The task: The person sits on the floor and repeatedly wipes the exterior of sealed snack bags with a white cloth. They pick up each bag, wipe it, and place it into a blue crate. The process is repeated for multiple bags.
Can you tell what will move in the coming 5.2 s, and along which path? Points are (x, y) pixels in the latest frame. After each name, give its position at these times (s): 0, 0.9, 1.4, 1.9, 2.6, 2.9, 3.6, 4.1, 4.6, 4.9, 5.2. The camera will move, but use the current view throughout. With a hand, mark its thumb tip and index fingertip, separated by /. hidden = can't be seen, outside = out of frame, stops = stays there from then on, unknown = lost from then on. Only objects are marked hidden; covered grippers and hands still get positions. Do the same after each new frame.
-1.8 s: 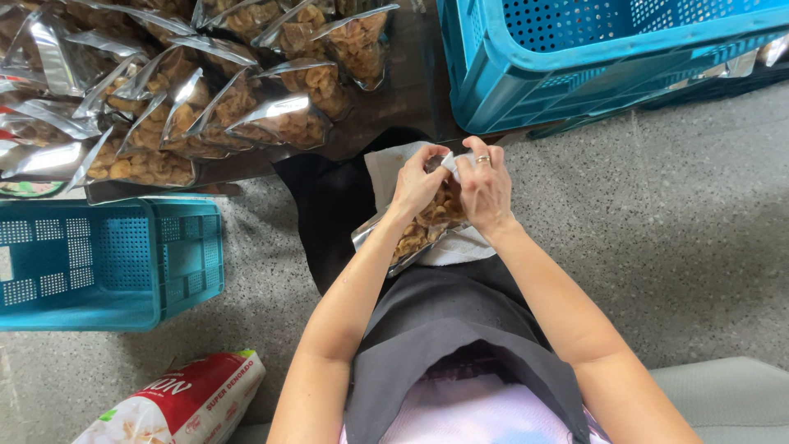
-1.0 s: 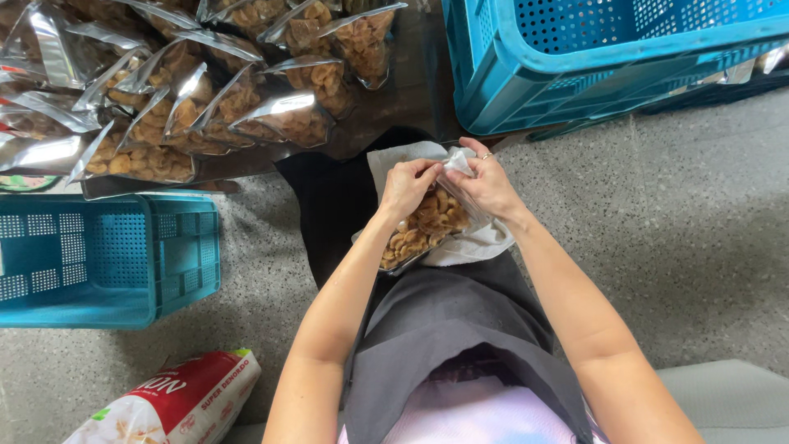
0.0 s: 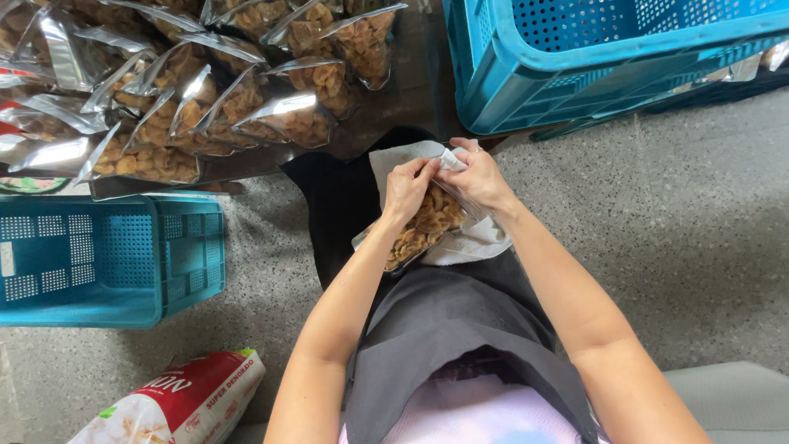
white cloth: (469, 232) (451, 203) (441, 216) (441, 216) (441, 216) (441, 216) (437, 202) (496, 206) (436, 199) (479, 195) (544, 191)
clear and silver snack bag: (422, 224) (377, 189) (388, 89) (387, 79) (379, 74) stops
clear and silver snack bag: hidden hidden hidden hidden hidden outside (255, 237) (397, 201) (380, 226) (414, 206) (424, 198)
left hand: (437, 162)/(439, 163) (368, 160)/(375, 153) (368, 74)/(379, 42) (385, 57)/(404, 26) (419, 45)/outside (439, 63)/outside (224, 269)/(234, 239) (352, 208)/(371, 189) (383, 218)/(379, 197) (374, 216)/(378, 201) (379, 213)/(380, 195)
right hand: (437, 175)/(439, 166) (443, 293)/(433, 265) (524, 185)/(501, 155) outside unknown

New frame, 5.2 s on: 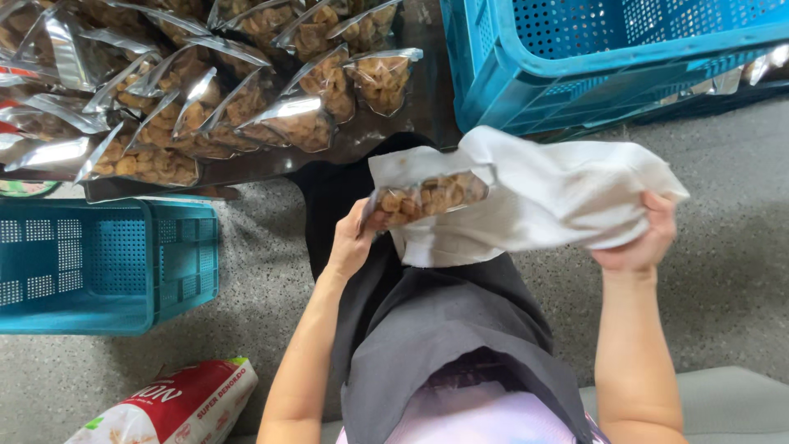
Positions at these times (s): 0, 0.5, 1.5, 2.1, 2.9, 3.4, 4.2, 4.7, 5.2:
white cloth: (542, 197) (456, 198) (462, 206) (481, 213) (473, 213) (473, 222) (472, 227) (509, 207) (483, 216)
clear and silver snack bag: (428, 200) (404, 250) (403, 235) (403, 232) (406, 242) (426, 231) (420, 223) (420, 217) (424, 215)
left hand: (383, 213)/(384, 196) (388, 259)/(392, 249) (386, 234)/(387, 228) (384, 238)/(387, 232) (400, 251)/(410, 245) (436, 176)/(437, 165) (420, 173)/(428, 160) (438, 162)/(424, 155) (447, 166)/(440, 164)
right hand: (647, 194)/(625, 163) (433, 246)/(424, 220) (450, 243)/(443, 212) (549, 221)/(511, 212) (545, 185)/(521, 188) (482, 233)/(476, 223) (447, 174)/(435, 168) (561, 183)/(552, 181) (489, 162)/(479, 161)

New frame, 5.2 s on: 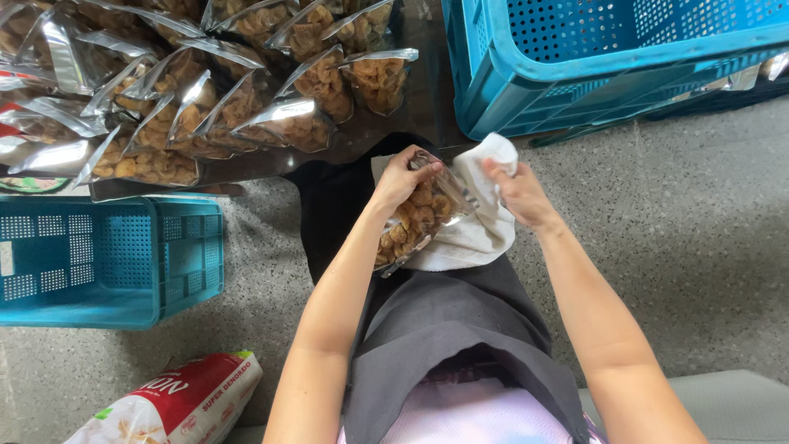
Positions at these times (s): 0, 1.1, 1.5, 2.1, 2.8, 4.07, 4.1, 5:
white cloth: (481, 216) (474, 228) (459, 239) (467, 236) (472, 236) (466, 236) (466, 236) (454, 214)
clear and silver snack bag: (419, 216) (421, 217) (417, 221) (414, 222) (416, 227) (415, 225) (411, 225) (351, 111)
left hand: (442, 167)/(436, 165) (447, 165)/(439, 164) (445, 164)/(440, 158) (428, 168)/(433, 161) (431, 167)/(435, 166) (433, 178)/(434, 174) (433, 184)/(434, 178) (372, 156)/(380, 144)
right hand: (485, 163)/(475, 161) (460, 173)/(457, 156) (455, 186)/(453, 161) (441, 179)/(451, 162) (438, 177)/(441, 168) (468, 222)/(466, 211) (467, 225)/(464, 212) (585, 145)/(558, 132)

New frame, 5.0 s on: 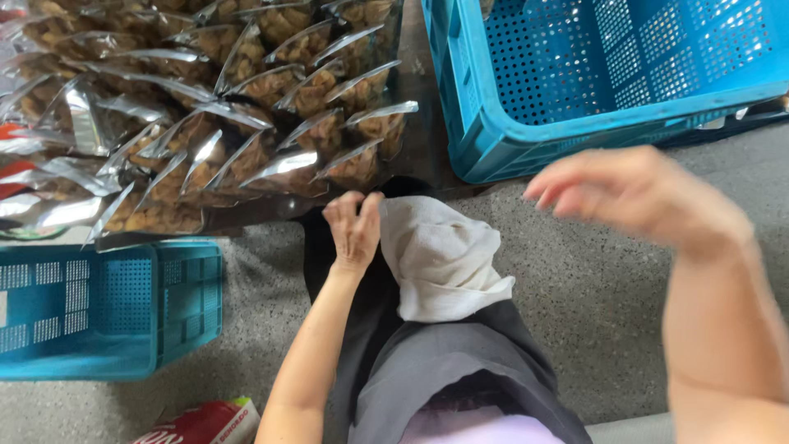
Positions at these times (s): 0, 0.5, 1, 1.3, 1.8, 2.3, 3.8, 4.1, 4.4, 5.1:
white cloth: (444, 259) (444, 259) (444, 259) (444, 259) (444, 259) (444, 259) (486, 243) (544, 265) (447, 256) (439, 242)
clear and silver snack bag: (351, 165) (347, 150) (337, 117) (343, 120) (346, 123) (339, 132) stops
clear and silver snack bag: hidden outside outside outside (546, 145) (370, 258) (415, 253) (442, 269) (399, 329) (385, 273)
left hand: (371, 203)/(379, 193) (364, 182)/(372, 158) (358, 150)/(362, 123) (353, 176)/(351, 142) (358, 174)/(349, 142) (337, 278)/(355, 253) (362, 260)/(382, 251) (384, 278)/(394, 264) (393, 318)/(396, 309) (398, 284)/(397, 289)
right hand: (568, 208)/(543, 193) outside outside outside (623, 141)/(616, 131) (391, 336)/(394, 299) (518, 213)/(510, 206) (632, 279)/(585, 231) (397, 314)/(384, 293) (420, 305)/(411, 273)

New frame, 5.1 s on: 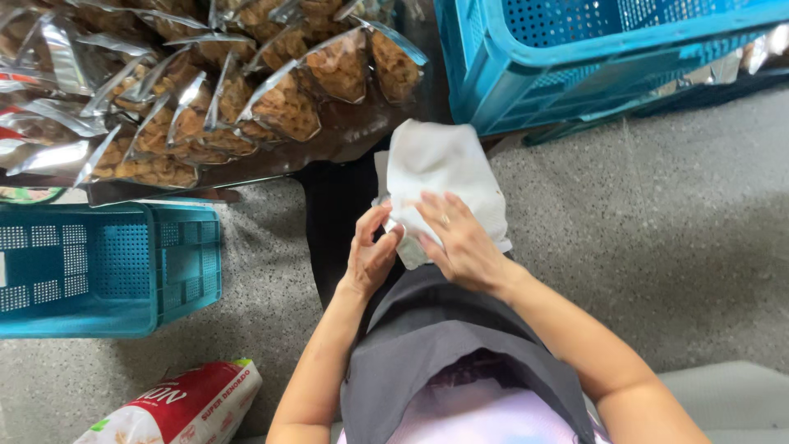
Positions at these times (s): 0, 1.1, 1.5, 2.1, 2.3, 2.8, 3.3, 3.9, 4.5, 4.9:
white cloth: (444, 185) (470, 226) (473, 223) (470, 218) (471, 220) (469, 221) (490, 212) (470, 223) (466, 227) (465, 227)
clear and silver snack bag: (388, 216) (419, 230) (424, 220) (414, 221) stops
left hand: (401, 228)/(400, 231) (464, 190)/(474, 180) (427, 171)/(434, 161) (428, 171)/(428, 165) (431, 172)/(430, 166) (417, 167)/(415, 164) (446, 171)/(436, 166) (440, 176)/(435, 170) stops
right hand: (425, 241)/(415, 207) (478, 216)/(473, 205) (449, 184)/(451, 183) (481, 235)/(478, 232) (458, 195)/(457, 192) (481, 221)/(477, 217) (529, 164)/(519, 164) (451, 180)/(458, 163) (449, 183)/(457, 155) (452, 173)/(460, 151)

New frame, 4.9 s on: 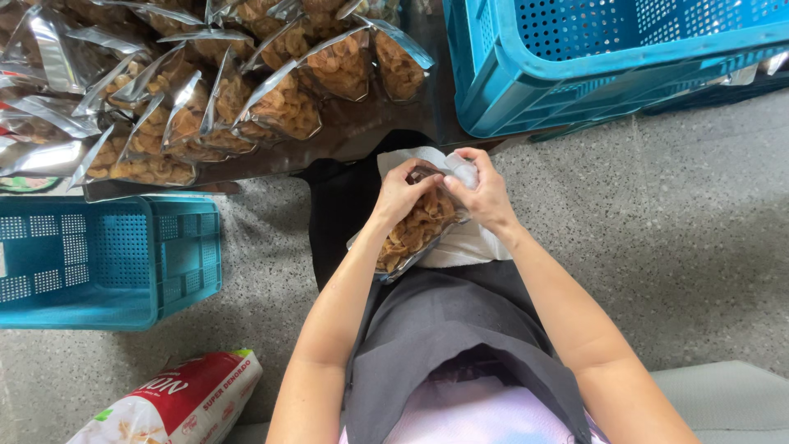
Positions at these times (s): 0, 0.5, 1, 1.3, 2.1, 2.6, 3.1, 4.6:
white cloth: (462, 232) (455, 237) (482, 222) (463, 234) (487, 204) (460, 234) (458, 235) (465, 228)
left hand: (438, 180)/(435, 173) (441, 179)/(437, 166) (438, 173)/(439, 163) (449, 170)/(431, 158) (448, 168)/(444, 155) (441, 167)/(435, 155) (419, 172)/(423, 169) (418, 173)/(420, 171)
right hand: (450, 178)/(458, 155) (447, 202)/(454, 171) (538, 183)/(513, 191) (481, 186)/(485, 202) (483, 187)/(481, 182) (452, 181)/(454, 170) (432, 183)/(443, 173) (437, 190)/(444, 181)

